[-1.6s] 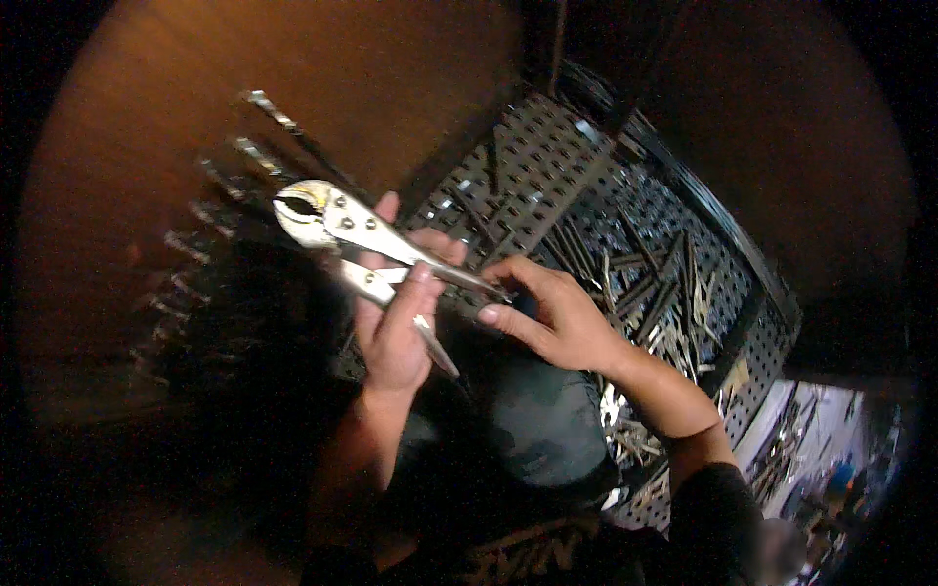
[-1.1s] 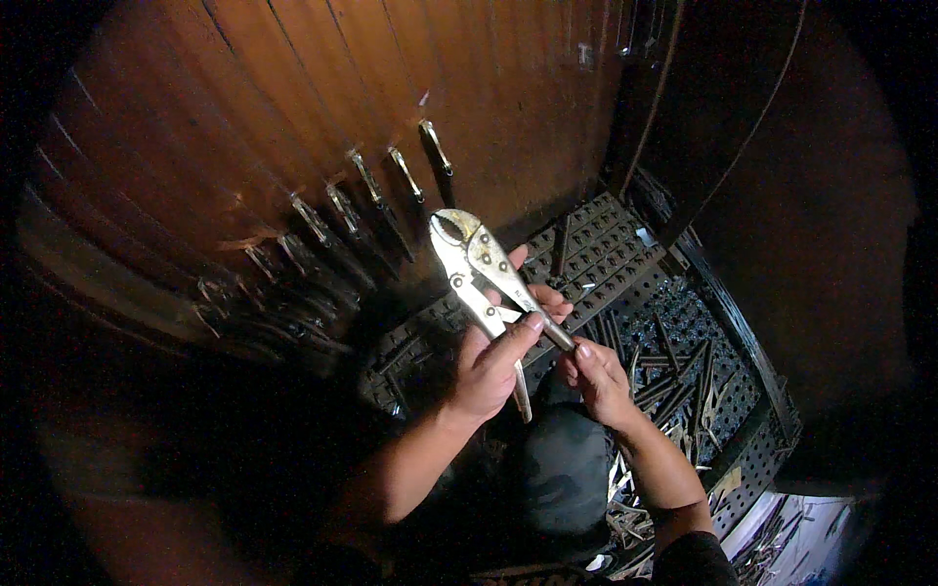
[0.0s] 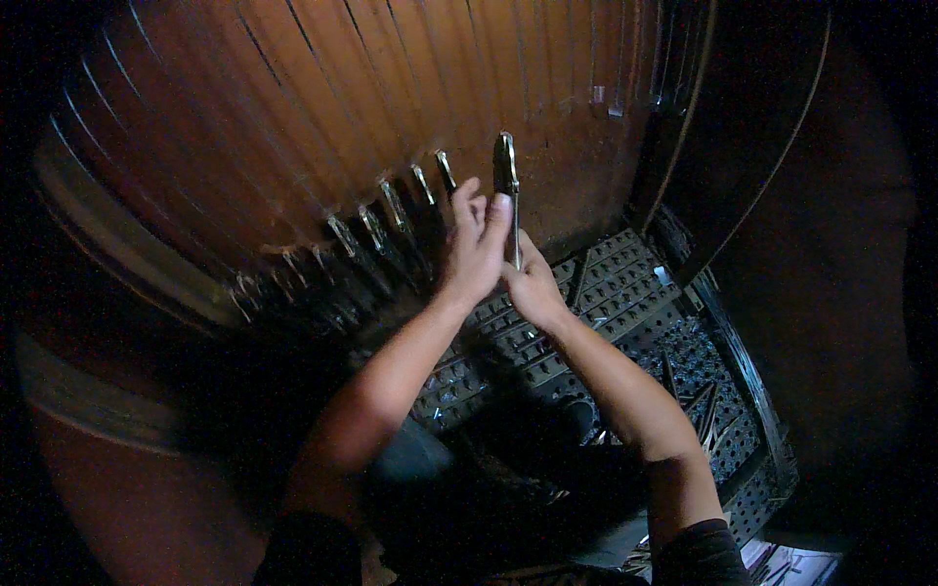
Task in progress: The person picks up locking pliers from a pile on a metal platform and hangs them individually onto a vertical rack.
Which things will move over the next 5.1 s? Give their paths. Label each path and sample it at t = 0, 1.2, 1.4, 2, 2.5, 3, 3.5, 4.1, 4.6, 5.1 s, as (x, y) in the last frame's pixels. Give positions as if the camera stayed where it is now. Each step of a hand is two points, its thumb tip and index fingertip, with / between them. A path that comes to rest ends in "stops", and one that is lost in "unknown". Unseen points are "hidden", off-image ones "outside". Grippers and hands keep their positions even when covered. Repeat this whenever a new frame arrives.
silver locking pliers: (509, 205) (501, 229) (496, 231) (494, 223) stops
left hand: (506, 202)/(474, 184) (472, 134)/(473, 136) (477, 139)/(479, 138) (477, 149)/(478, 145) stops
right hand: (497, 263)/(498, 228) (496, 280)/(487, 241) (497, 282)/(490, 237) (494, 270)/(492, 227) (495, 271)/(495, 224) (497, 266)/(499, 222) (496, 262)/(500, 226) (497, 257)/(500, 226) (496, 260)/(501, 213) (497, 264)/(506, 214)

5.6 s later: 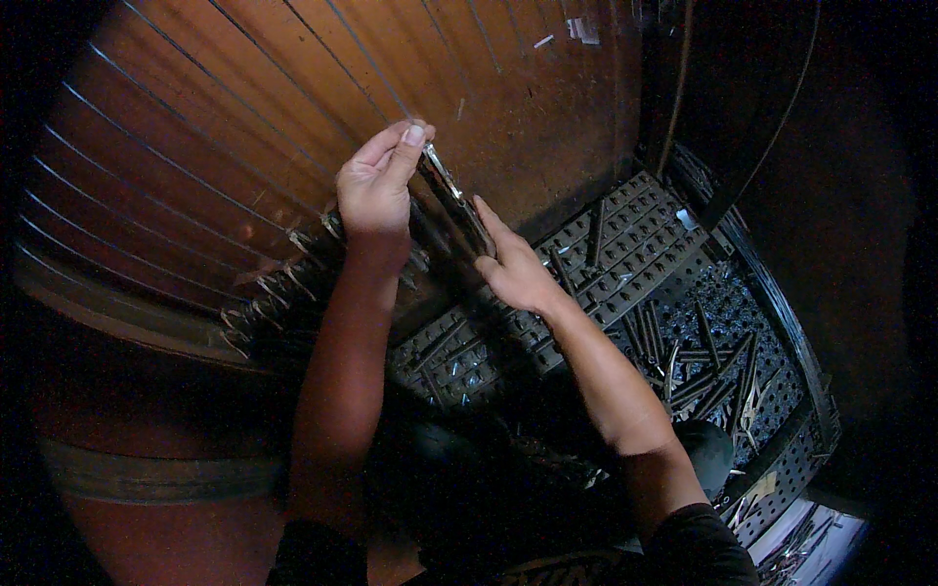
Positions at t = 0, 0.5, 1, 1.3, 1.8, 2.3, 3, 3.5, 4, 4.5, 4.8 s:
silver locking pliers: (460, 204) (465, 204) (464, 203) (464, 204) (465, 202) (465, 203) (465, 208) (487, 211) (467, 238) (464, 243) (461, 255)
left hand: (417, 131)/(419, 124) (422, 131)/(424, 123) (421, 131)/(427, 126) (421, 131)/(427, 127) (422, 129)/(428, 127) (421, 130)/(426, 127) (419, 133)/(425, 128) (461, 168)/(456, 144) (452, 180)/(456, 166) (445, 192)/(454, 179) (431, 200)/(436, 193)
right hand: (482, 260)/(485, 198) (481, 257)/(478, 199) (483, 256)/(479, 196) (483, 257)/(479, 196) (480, 257)/(477, 196) (483, 260)/(480, 195) (481, 268)/(472, 208) (508, 284)/(476, 243) (507, 321)/(454, 287) (505, 324)/(453, 293) (489, 333)/(449, 298)

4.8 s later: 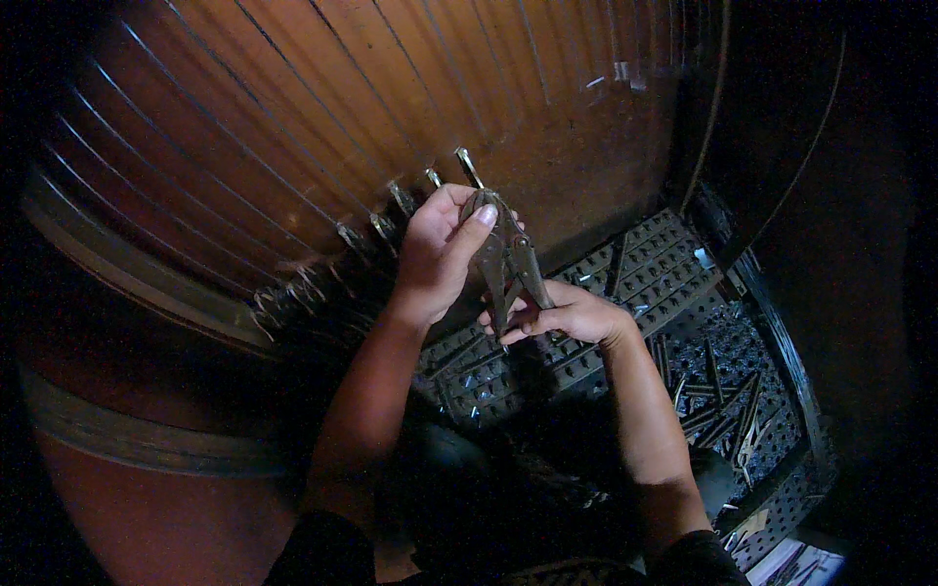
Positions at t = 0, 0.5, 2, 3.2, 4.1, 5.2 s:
silver locking pliers: (507, 261) (509, 269) (513, 434) (508, 395) (483, 229) (469, 226)
small clear plastic piece: hidden hidden (576, 291) (562, 315) (521, 165) (505, 153)
left hand: (490, 208)/(493, 204) (486, 217)/(496, 216) (514, 370)/(545, 357) (548, 327)/(549, 324) (490, 142)/(485, 116) (494, 142)/(502, 121)
right hand: (522, 334)/(488, 300) (565, 361)/(530, 358) (584, 292)/(579, 282) (573, 321)/(573, 318) (532, 161)/(526, 165) (521, 150)/(511, 155)

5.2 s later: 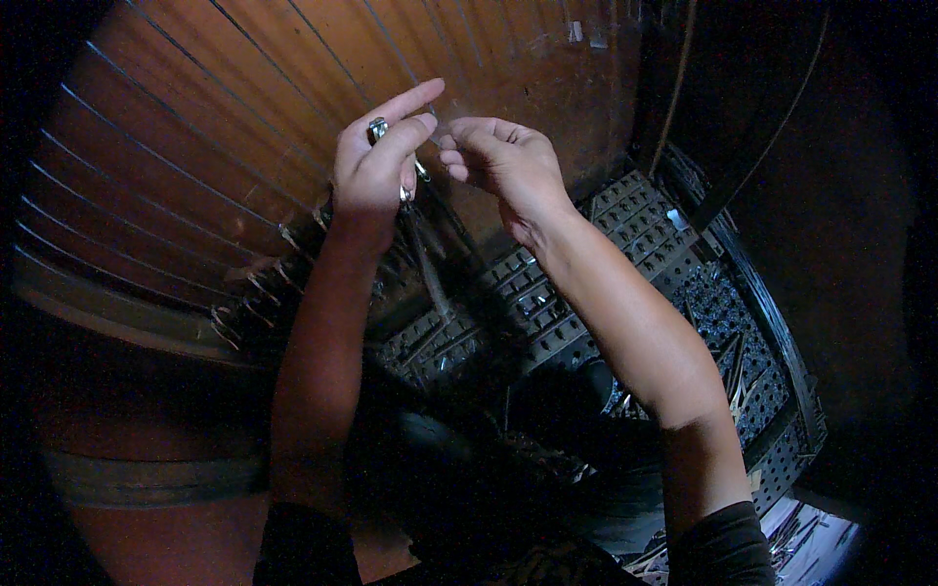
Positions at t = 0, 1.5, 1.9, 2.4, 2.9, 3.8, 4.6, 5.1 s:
silver locking pliers: (410, 212) (469, 243) (497, 237) (504, 195) (499, 197) (472, 205) (477, 197) (477, 199)
small clear plastic piece: (444, 129) hidden hidden hidden hidden (424, 105) (452, 112) (452, 114)
left hand: (427, 119)/(438, 95) (443, 143)/(445, 178) (492, 161)/(451, 138) (415, 163)/(387, 121) (400, 130)/(361, 96) (421, 105)/(412, 98) (446, 114)/(444, 116) (445, 117)/(443, 120)
right hand: (461, 124)/(452, 130) (480, 305)/(481, 253) (497, 295)/(487, 277) (502, 261)/(495, 248) (501, 261)/(494, 252) (493, 269)/(487, 256) (494, 261)/(481, 238) (493, 260)/(490, 241)

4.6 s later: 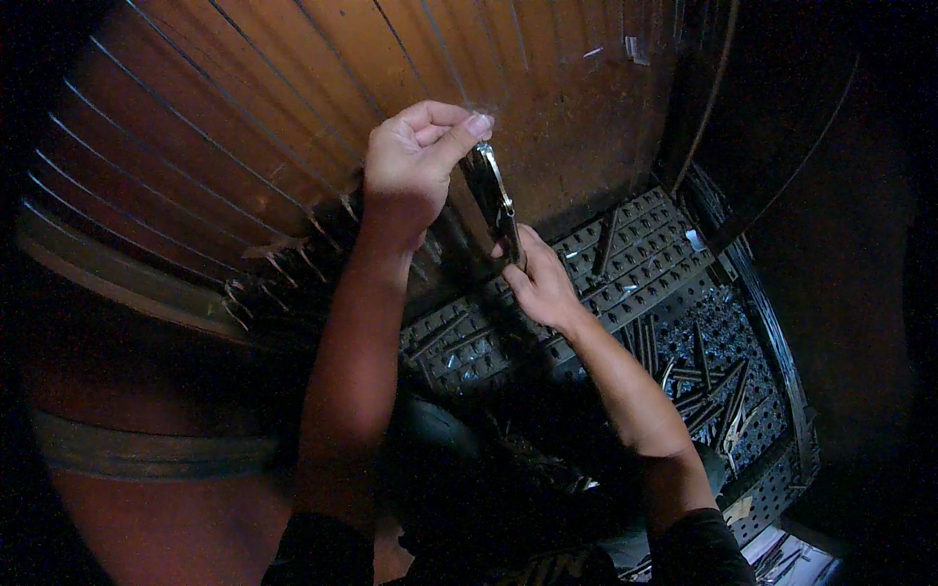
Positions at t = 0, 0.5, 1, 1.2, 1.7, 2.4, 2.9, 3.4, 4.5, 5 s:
silver locking pliers: (500, 204) (500, 205) (497, 204) (497, 203) (500, 208) (490, 217) (489, 213) (483, 184) (460, 176) (460, 176)
left hand: (478, 120)/(475, 122) (477, 124)/(473, 126) (474, 120)/(470, 123) (472, 121)/(468, 123) (473, 128)/(470, 132) (519, 239)/(494, 206) (516, 231)/(495, 206) (517, 210)/(491, 195) (475, 352)/(483, 328) (487, 371)/(506, 339)
right hand: (512, 269)/(500, 245) (510, 268)/(510, 248) (508, 268)/(520, 231) (507, 264)/(512, 214) (501, 254)/(501, 232) (489, 266)/(500, 242) (484, 246)/(488, 242) (558, 321)/(569, 296) (564, 499)/(574, 493) (600, 471)/(609, 462)

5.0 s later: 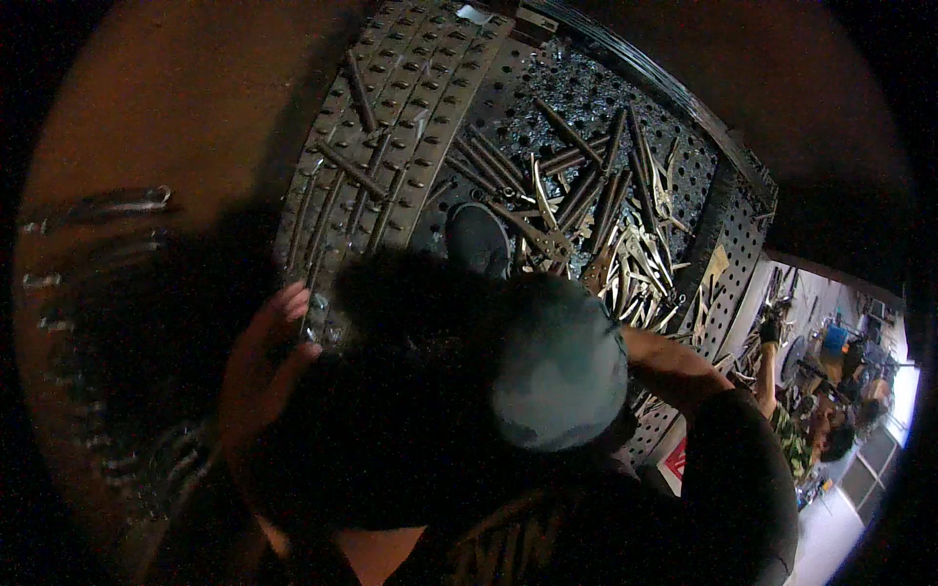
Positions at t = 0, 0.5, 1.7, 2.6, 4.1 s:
dull steel locking pliers: (528, 233) hidden (521, 217) (604, 63) (261, 333)
left hand: (312, 353)/(304, 297) (355, 361)/(332, 308) (364, 381)/(347, 323) (303, 305)/(295, 251) (250, 372)/(304, 365)
right hand: (542, 315)/(545, 298) (563, 240)/(568, 227) (545, 217)/(551, 209) (619, 167)/(652, 138) (412, 388)/(425, 366)

